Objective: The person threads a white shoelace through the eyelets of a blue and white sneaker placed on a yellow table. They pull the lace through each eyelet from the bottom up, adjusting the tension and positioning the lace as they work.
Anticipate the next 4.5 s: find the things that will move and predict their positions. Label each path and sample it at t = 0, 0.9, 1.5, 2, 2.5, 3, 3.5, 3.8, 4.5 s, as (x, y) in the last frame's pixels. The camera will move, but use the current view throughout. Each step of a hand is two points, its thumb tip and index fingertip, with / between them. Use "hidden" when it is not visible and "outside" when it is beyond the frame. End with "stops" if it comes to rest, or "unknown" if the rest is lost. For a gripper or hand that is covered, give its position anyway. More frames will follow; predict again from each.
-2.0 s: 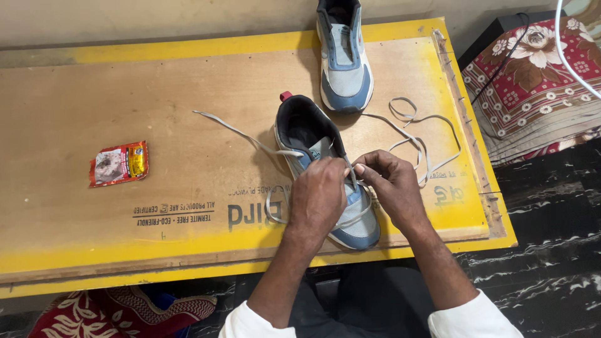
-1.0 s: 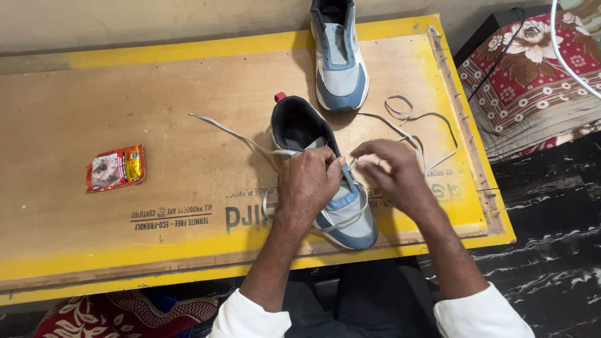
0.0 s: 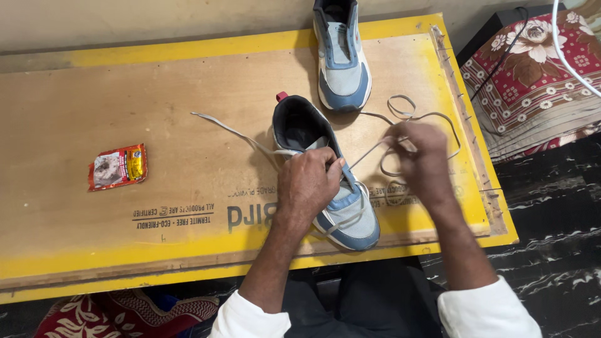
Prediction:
white shoelace: (357, 162) (351, 174) (357, 165) (356, 165) (354, 168) (331, 196) (332, 195) (338, 192) (337, 195)
left hand: (343, 162)/(336, 167) (344, 164)/(336, 167) (344, 163)/(336, 167) (342, 166)/(334, 172) (342, 167)/(336, 168) (323, 204)/(327, 193) (325, 210)/(324, 200) (328, 203)/(323, 206) (332, 205)/(328, 198)
right hand: (383, 142)/(385, 139) (354, 173)/(355, 164) (371, 150)/(368, 137) (384, 134)/(386, 137) (387, 135)/(391, 135) (339, 211)/(339, 193) (347, 221)/(339, 212) (353, 196)/(356, 186) (348, 206)/(348, 198)

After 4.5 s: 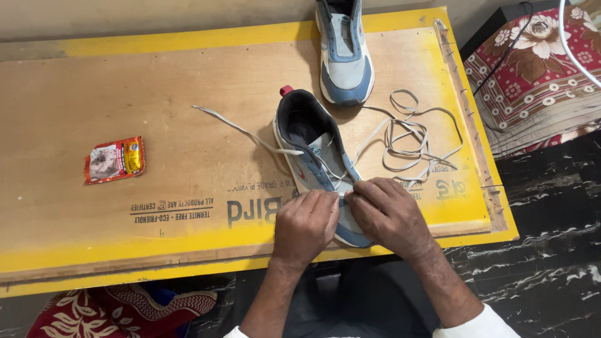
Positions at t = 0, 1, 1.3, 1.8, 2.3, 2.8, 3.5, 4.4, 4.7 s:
left hand: (336, 201)/(332, 194) (335, 204)/(328, 200) (335, 206)/(331, 210) (328, 201)/(336, 179) (327, 199)/(334, 180) (330, 193)/(331, 181) (338, 187)/(335, 178) (334, 173)/(332, 172) (330, 177)/(333, 175)
right hand: (353, 202)/(353, 194) (353, 202)/(355, 194) (351, 206)/(354, 198) (361, 193)/(365, 175) (362, 176)/(356, 158) (362, 174)/(353, 163) (360, 175)/(355, 162) (359, 164)/(360, 177) (363, 155)/(368, 169)

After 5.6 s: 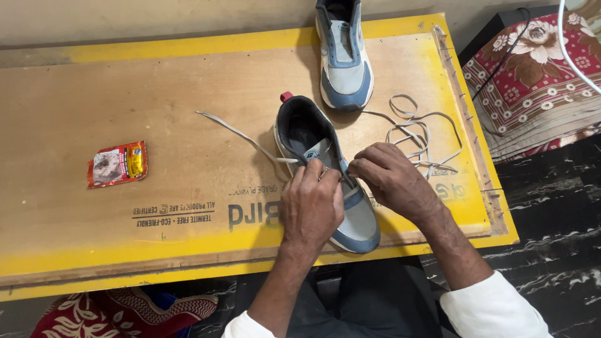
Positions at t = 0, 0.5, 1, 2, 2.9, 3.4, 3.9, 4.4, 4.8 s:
white shoelace: (348, 189) (348, 189) (349, 189) (347, 184) (353, 182) (349, 181) (365, 168) (336, 186) (333, 186)
left hand: (338, 186)/(335, 174) (337, 177)/(332, 176) (342, 181)/(336, 174) (338, 184)/(337, 172) (344, 155)/(333, 159) (342, 152)/(334, 152) (365, 181)/(361, 166) (319, 220)/(308, 203) (281, 216)/(264, 216)
right hand: (355, 178)/(352, 170) (355, 165)/(357, 179) (354, 174)/(356, 172) (367, 155)/(366, 167) (368, 156)/(365, 165) (378, 155)/(380, 164) (377, 162)/(382, 159) (395, 170)/(397, 161) (398, 172)/(396, 161)

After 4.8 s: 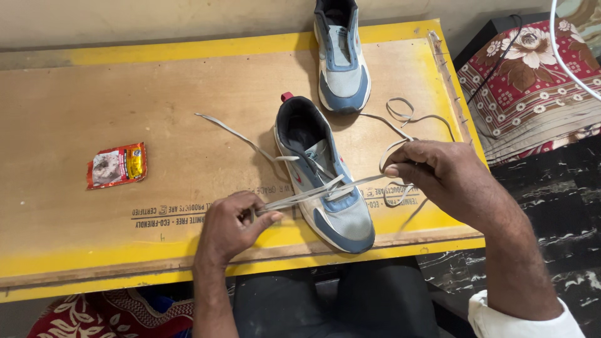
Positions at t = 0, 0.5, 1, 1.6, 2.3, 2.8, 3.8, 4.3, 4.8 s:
white shoelace: (331, 188) (330, 187) (329, 184) (318, 192) (307, 186) (306, 192) (304, 197) (326, 178) (337, 174)
left hand: (280, 218)/(263, 218) (253, 211)/(237, 224) (240, 210)/(232, 217) (313, 198)/(318, 192) (301, 187)/(301, 188) (304, 191)/(302, 193) (312, 192)/(312, 192) (315, 190)/(324, 165) (323, 181)/(324, 165)
right hand: (394, 174)/(392, 164) (401, 172)/(396, 163) (392, 161)/(384, 153) (325, 196)/(327, 183) (334, 197)/(332, 183) (333, 189)/(327, 177) (331, 190)/(324, 177) (335, 181)/(330, 174) (360, 150)/(363, 148)

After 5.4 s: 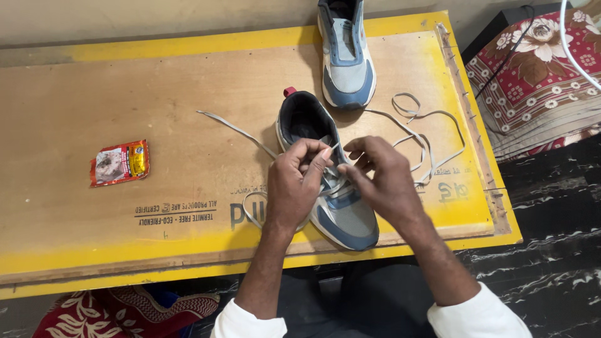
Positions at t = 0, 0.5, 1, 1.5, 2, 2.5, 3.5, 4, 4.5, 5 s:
white shoelace: (332, 175) (343, 174) (344, 176) (348, 173) (349, 170) (351, 166) (348, 166) stops
left hand: (327, 151)/(329, 150) (335, 164)/(332, 161) (336, 162)/(333, 162) (342, 162)/(338, 160) (343, 151)/(335, 155) (341, 151)/(336, 158) (340, 152)/(337, 156) (340, 153)/(337, 155) (338, 153)/(336, 157) (336, 154)/(335, 159)
right hand: (339, 168)/(348, 149) (353, 166)/(350, 153) (352, 167)/(349, 154) (355, 162)/(349, 154) (372, 145)/(369, 147) (418, 124)/(422, 116) (354, 159)/(351, 142) (395, 117)/(395, 122) (356, 159)/(354, 148) (406, 129)/(408, 128)

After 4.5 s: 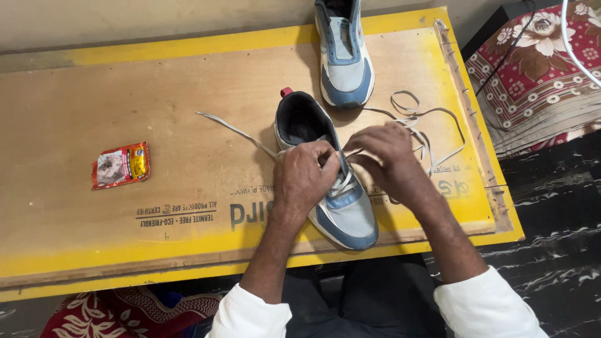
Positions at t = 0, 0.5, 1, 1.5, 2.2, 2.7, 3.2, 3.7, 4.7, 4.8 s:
white shoelace: (347, 169) (344, 170) (345, 173) (335, 177) (332, 183) (328, 186) (331, 183) (326, 183) (331, 182) (334, 180)
left hand: (336, 154)/(335, 157) (334, 155)/(334, 160) (335, 157)/(334, 160) (322, 191)/(322, 179) (323, 189)/(318, 191) (321, 188)/(317, 188) (315, 186)/(318, 162) (314, 194)/(316, 163) (319, 193)/(320, 167) (322, 190)/(324, 168)
right hand: (355, 159)/(352, 149) (405, 129)/(407, 128) (349, 161)/(352, 159) (348, 174)/(343, 161) (339, 176)/(334, 171) (340, 190)/(337, 177) (337, 180)/(331, 169) (336, 187)/(324, 176) (334, 175)/(328, 164) (343, 172)/(334, 162)

